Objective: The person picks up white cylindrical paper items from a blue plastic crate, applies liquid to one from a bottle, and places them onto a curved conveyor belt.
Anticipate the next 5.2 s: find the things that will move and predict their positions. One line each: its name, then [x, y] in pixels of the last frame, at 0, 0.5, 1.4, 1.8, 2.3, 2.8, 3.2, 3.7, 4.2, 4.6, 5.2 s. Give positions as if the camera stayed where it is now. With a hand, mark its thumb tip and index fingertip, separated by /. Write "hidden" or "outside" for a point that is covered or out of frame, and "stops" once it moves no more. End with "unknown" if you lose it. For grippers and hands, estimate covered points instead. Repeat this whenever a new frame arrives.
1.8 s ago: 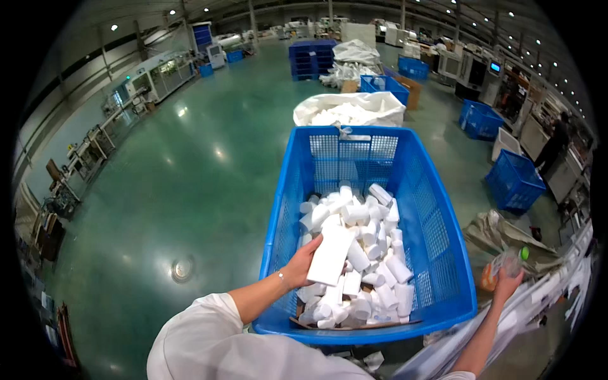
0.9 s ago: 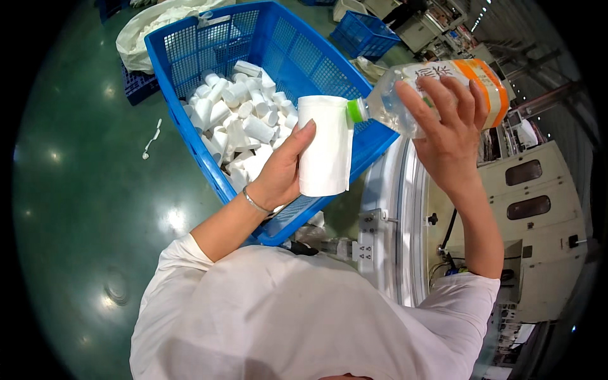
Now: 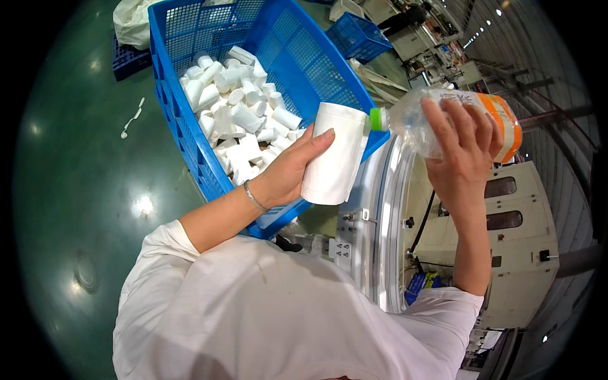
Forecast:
clear plastic bottle with green cap and orange label: [448, 124] [438, 150] [433, 164] [428, 161] [402, 109] hidden hidden hidden hidden hidden hidden
white paper roll: [334, 154] [335, 155] [334, 144] [325, 132] [280, 126] [259, 131] [265, 131] [296, 129] [329, 191] [352, 220] [378, 299]
left hand: [330, 131]/[346, 125] [330, 133]/[343, 125] [321, 117]/[350, 122] [310, 106]/[340, 118] [270, 103]/[289, 114] [252, 107]/[257, 113] [256, 107]/[265, 116] [276, 102]/[310, 112] [330, 159]/[351, 185] [356, 225]/[369, 204] [298, 131]/[289, 117]
right hand: [451, 151]/[430, 109] [439, 175]/[417, 141] [428, 186]/[418, 154] [422, 180]/[444, 147] [403, 105]/[416, 110] [332, 138]/[340, 141] [336, 150]/[339, 154] [387, 118]/[387, 98] [373, 160]/[350, 150] [378, 218]/[375, 209] [392, 306]/[388, 306]

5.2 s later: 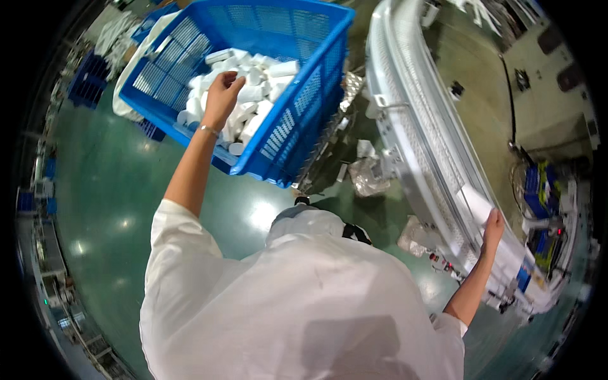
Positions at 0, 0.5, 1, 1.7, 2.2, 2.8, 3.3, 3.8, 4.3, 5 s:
white paper roll: hidden hidden [298, 46] [470, 179] hidden hidden hidden hidden hidden hidden
white paper roll: hidden hidden hidden hidden [259, 163] [353, 75] hidden hidden hidden hidden
white paper roll: [250, 94] [250, 94] [250, 94] [250, 94] [250, 94] [250, 94] [250, 94] [237, 101] [312, 28] [470, 160]
left hand: [242, 78]/[236, 74] [288, 126]/[289, 109] [272, 44]/[281, 39] [265, 163]/[285, 151] [272, 172]/[281, 159] [323, 70]/[332, 60] [247, 99]/[236, 95] [242, 108]/[242, 103] [302, 38]/[304, 24] [268, 133]/[254, 138]
right hand: [493, 210]/[490, 212] [501, 232]/[501, 236] [456, 97]/[471, 87] [477, 178]/[481, 175] [476, 184]/[476, 187] [423, 117]/[445, 86] [463, 175]/[466, 174] [468, 112]/[468, 112] [302, 25]/[306, 6] [479, 151]/[476, 156]

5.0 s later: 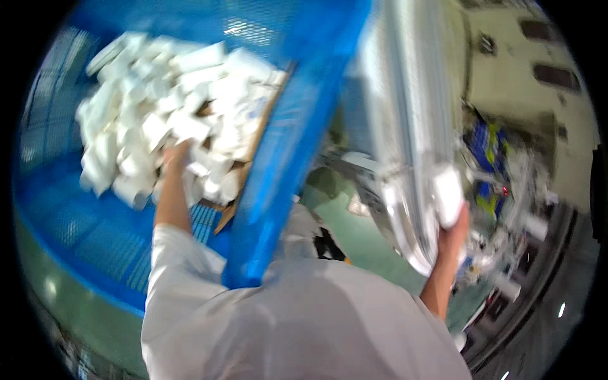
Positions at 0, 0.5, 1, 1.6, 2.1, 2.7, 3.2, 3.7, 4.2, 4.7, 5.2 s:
white paper roll: hidden [432, 85] [452, 166] hidden hidden hidden hidden hidden hidden hidden hidden
white paper roll: hidden hidden [179, 122] [159, 66] [454, 139] [445, 186] [448, 188] [442, 198] [447, 218] [456, 221] [462, 290]
white paper roll: hidden hidden hidden hidden hidden hidden hidden hidden hidden [186, 118] [291, 341]
white paper roll: hidden hidden hidden hidden hidden hidden [208, 151] [199, 159] [185, 140] [166, 114] outside
left hand: [192, 143]/[176, 148] [169, 36]/[230, 13] [192, 122]/[183, 129] [179, 86]/[178, 78] [230, 98]/[221, 53] [184, 193]/[176, 172] [200, 160]/[201, 160] [200, 175]/[211, 171] [196, 140]/[202, 143] [152, 133]/[165, 123] outside/[228, 355]
right hand: [463, 205]/[456, 198] [458, 212]/[533, 152] [468, 186]/[458, 171] [454, 170]/[455, 158] [472, 184]/[485, 147] [466, 204]/[472, 189] [469, 207]/[473, 190] [452, 217]/[466, 202] [453, 232]/[460, 215] [464, 242]/[474, 219] [458, 297]/[492, 280]

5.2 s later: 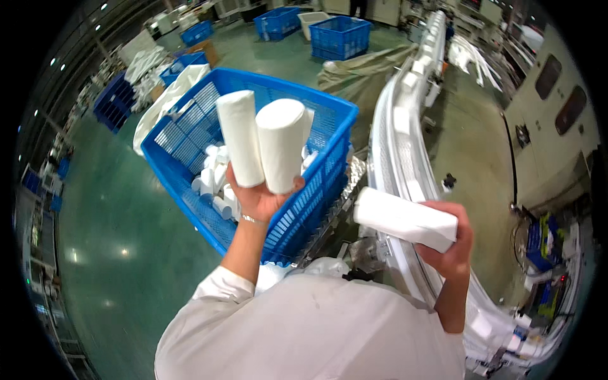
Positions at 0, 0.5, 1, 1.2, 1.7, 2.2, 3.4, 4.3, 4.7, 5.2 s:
white paper roll: [406, 219] [391, 295] [404, 293] [453, 296] [491, 322] [499, 318] hidden hidden hidden hidden
white paper roll: [282, 145] [313, 205] [397, 232] [471, 276] hidden hidden hidden hidden hidden hidden
white paper roll: [240, 138] [271, 166] [359, 180] [390, 189] [375, 211] [371, 223] [477, 311] hidden hidden hidden
white paper roll: hidden hidden hidden hidden hidden hidden hidden [282, 203] [312, 167] [379, 119]
left hand: [228, 161]/[270, 135] [261, 192]/[325, 182] [335, 184]/[367, 185] [367, 198]/[384, 203] [359, 222]/[363, 216] [359, 237]/[360, 224] [333, 154]/[331, 149] [285, 201]/[284, 192] [311, 160]/[311, 158] [300, 135]/[297, 129]
right hand: [418, 245]/[434, 207] [413, 307]/[409, 280] [400, 310]/[411, 283] [449, 310]/[477, 292] [489, 335]/[496, 331] [503, 328]/[507, 323] [484, 306]/[489, 305] [467, 242]/[470, 243] [439, 207]/[443, 205] [343, 150]/[354, 138]

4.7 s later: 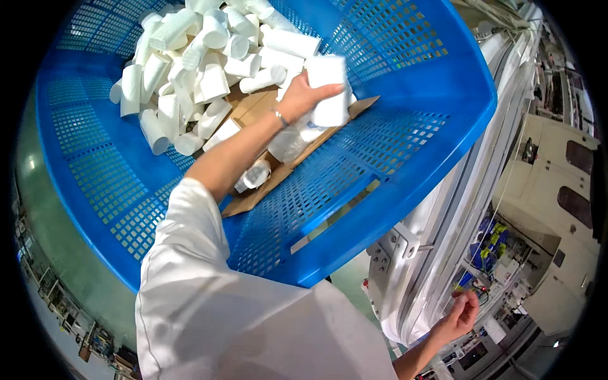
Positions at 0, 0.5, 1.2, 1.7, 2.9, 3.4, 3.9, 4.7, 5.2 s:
white paper roll: [328, 90] [519, 179] [467, 229] [450, 296] [429, 272] [442, 309] [442, 334] [425, 331] [453, 307]
white paper roll: [291, 43] [291, 43] [295, 41] [283, 32] [471, 306] [468, 298] [459, 322] [441, 348] [440, 279]
left hand: [338, 90]/[334, 78] [346, 49]/[340, 27] [275, 26]/[270, 34] [269, 20]/[273, 19] [490, 283]/[483, 259] [484, 277]/[477, 254] [466, 300]/[459, 289] [425, 349]/[440, 325] [233, 129]/[224, 112]
right hand: [465, 297]/[468, 290] [450, 212]/[475, 188] [430, 252]/[445, 238] [433, 314]/[446, 304] [422, 290]/[430, 270] [433, 324]/[441, 310] [429, 350]/[438, 334] [434, 355]/[448, 322] [455, 333]/[463, 300]

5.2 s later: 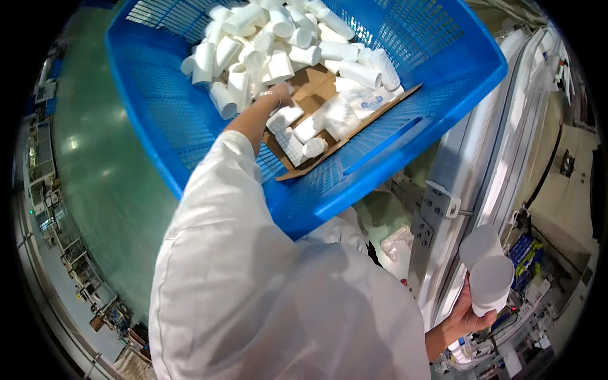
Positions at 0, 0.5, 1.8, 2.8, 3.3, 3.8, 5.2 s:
white paper roll: [491, 283] [489, 276] [468, 295] [447, 326] [455, 325] [453, 330] hidden
white paper roll: [480, 246] [471, 241] [483, 298] hidden hidden hidden hidden
white paper roll: hidden [274, 95] hidden [408, 99] [319, 109] [291, 76] [468, 293]
white paper roll: hidden [288, 103] hidden [425, 128] [363, 134] [344, 103] [454, 292]
left hand: [293, 107]/[286, 94] [293, 113]/[276, 102] [290, 78]/[293, 82] [410, 108]/[416, 84] [318, 118]/[340, 88] [276, 90]/[295, 65] [468, 303]/[477, 289]
right hand: [493, 310]/[501, 279] [495, 298]/[502, 271] [468, 324]/[476, 303] [443, 342]/[450, 331] [450, 344]/[457, 331] [448, 346]/[452, 338] [453, 307]/[459, 305]

